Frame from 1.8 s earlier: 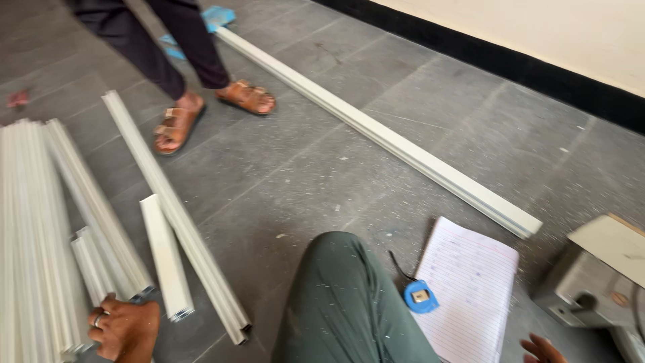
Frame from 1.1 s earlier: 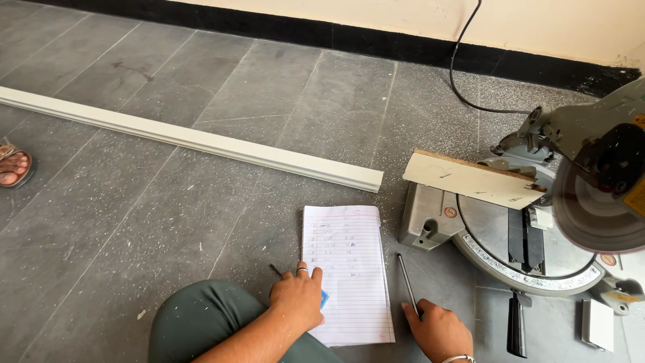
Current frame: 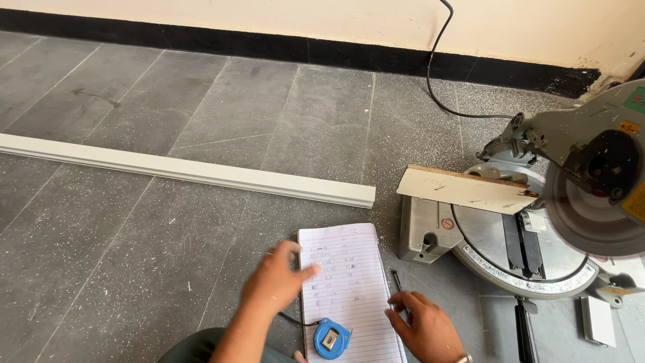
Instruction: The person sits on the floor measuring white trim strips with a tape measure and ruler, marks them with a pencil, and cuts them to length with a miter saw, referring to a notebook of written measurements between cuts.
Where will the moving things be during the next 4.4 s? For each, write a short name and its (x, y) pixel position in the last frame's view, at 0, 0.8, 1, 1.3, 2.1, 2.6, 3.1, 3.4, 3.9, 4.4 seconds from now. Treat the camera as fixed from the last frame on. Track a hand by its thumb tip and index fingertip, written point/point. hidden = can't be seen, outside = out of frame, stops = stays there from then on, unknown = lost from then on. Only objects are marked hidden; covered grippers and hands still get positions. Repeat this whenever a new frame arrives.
long white trim strip: (176, 168) (178, 164) (178, 165) (177, 185) (157, 205) (182, 198) (244, 220) (211, 211) (222, 226) (264, 251)
left hand: (316, 271)/(294, 251) (270, 215)/(261, 217) (265, 212)/(259, 215) (224, 195)/(236, 200) (229, 197)/(237, 203) (263, 203)/(279, 208) (291, 205)/(300, 212) (296, 203)/(301, 209) (274, 213)/(275, 224) (263, 210)/(260, 221)
right hand: (388, 314)/(391, 300) (322, 201)/(324, 174) (324, 203)/(327, 182) (324, 231)/(332, 208) (385, 291)/(382, 259) (396, 260)/(394, 230) (427, 266)/(428, 234) (403, 247)/(408, 219) (400, 288)/(415, 250) (518, 279)/(544, 258)

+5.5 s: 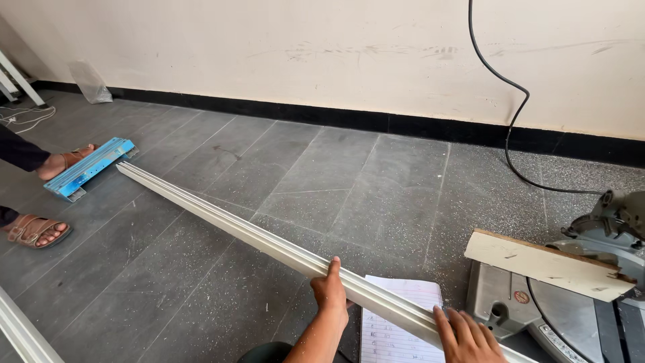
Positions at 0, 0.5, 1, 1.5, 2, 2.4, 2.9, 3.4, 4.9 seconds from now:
long white trim strip: (302, 261) (303, 235) (298, 250) (297, 243) (312, 247) (319, 243) (316, 245) (339, 247) (419, 274)
left hand: (336, 253)/(333, 269) (386, 267)/(379, 277) (371, 265)/(371, 277) (377, 257)/(374, 267) (383, 256)/(390, 268) (379, 255)/(383, 261) (381, 260)/(386, 268) (415, 267)/(418, 273) (410, 285)/(402, 258)
right hand: (437, 327)/(430, 287) (474, 331)/(486, 308) (482, 346)/(493, 308) (482, 345)/(496, 313) (487, 337)/(499, 307) (481, 329)/(499, 297) (483, 332)/(500, 305) (521, 333)/(532, 291) outside

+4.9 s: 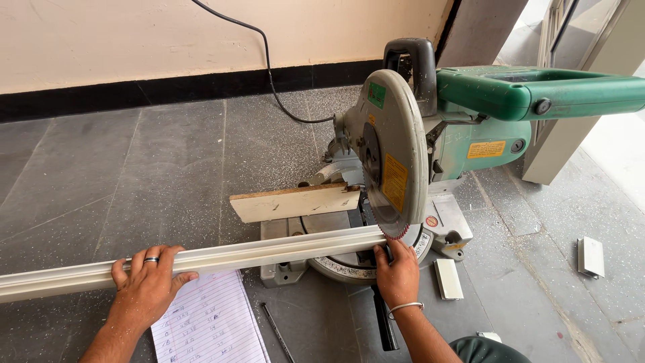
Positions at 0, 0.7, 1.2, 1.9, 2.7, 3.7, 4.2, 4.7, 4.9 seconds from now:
long white trim strip: (192, 262) (202, 255) (182, 251) (188, 265) (191, 269) (111, 274) (58, 284) stops
left hand: (194, 275)/(180, 250) (195, 256)/(185, 245) (200, 251)/(192, 235) (184, 287)/(186, 242) (160, 280)/(175, 253) (167, 295)/(168, 260) (187, 302)/(167, 265) outside/(234, 361) outside/(251, 362)
right hand: (377, 246)/(384, 239) (375, 234)/(388, 237) (377, 227)/(390, 230) (382, 249)/(390, 243) (397, 231)/(397, 231) (387, 224)/(393, 226) (399, 242)/(410, 241) outside/(238, 352) outside/(240, 347)

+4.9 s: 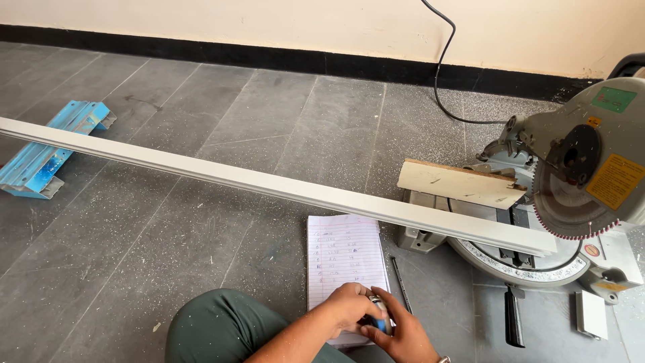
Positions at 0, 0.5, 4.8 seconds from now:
blue tape measure: (377, 316) (431, 319) hidden
left hand: (382, 315)/(376, 301) (341, 246)/(338, 250) (183, 160)/(155, 161)
right hand: (365, 330)/(373, 285) (419, 327)/(423, 306) (440, 238)/(439, 222)

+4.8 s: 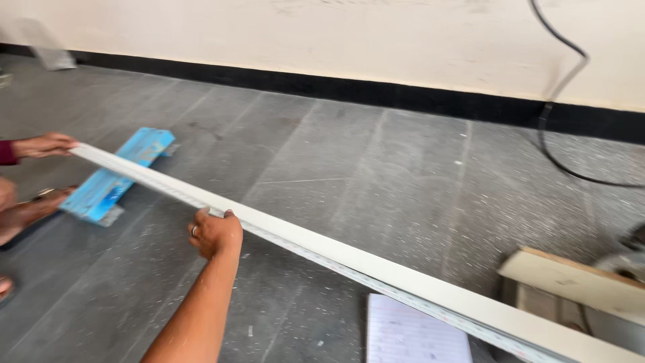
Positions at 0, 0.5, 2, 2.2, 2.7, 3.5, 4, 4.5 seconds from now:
left hand: (230, 210)/(200, 208) (494, 353)/(504, 301) (502, 352)/(498, 287) (432, 350)/(425, 291) outside/(360, 348) outside/(373, 344) stops
right hand: outside/(564, 337) outside outside outside outside outside outside outside

